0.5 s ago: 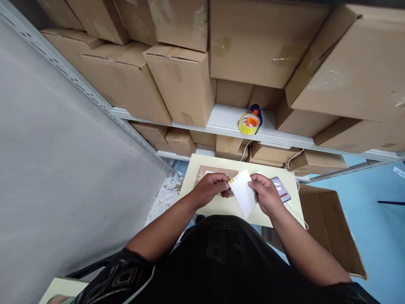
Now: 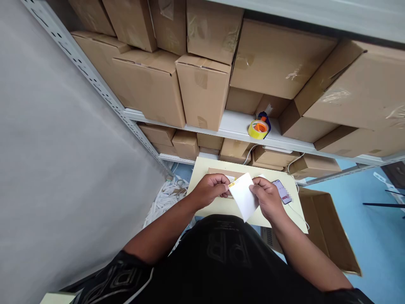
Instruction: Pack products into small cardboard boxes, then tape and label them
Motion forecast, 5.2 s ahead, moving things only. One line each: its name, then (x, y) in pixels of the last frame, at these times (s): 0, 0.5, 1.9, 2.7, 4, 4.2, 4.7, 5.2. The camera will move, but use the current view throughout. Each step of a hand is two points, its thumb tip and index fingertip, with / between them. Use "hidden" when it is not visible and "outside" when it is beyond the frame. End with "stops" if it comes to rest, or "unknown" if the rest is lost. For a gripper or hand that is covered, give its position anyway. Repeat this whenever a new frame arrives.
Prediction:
white adhesive label: (244, 196) (251, 200) (234, 169) (229, 182) (224, 180) (226, 181) (226, 181) (232, 181)
left hand: (229, 189)/(229, 189) (241, 193)/(240, 192) (157, 203)/(160, 207) (155, 202)/(154, 204) (215, 184)/(215, 185) (220, 189)/(223, 181) (214, 193)/(217, 182) (215, 187)/(211, 176)
right hand: (250, 186)/(251, 188) (252, 189)/(252, 192) (242, 172)/(243, 173) (242, 183)/(240, 181) (232, 181)/(230, 178) (231, 186)/(230, 180) (235, 190)/(238, 181) (248, 191)/(245, 190)

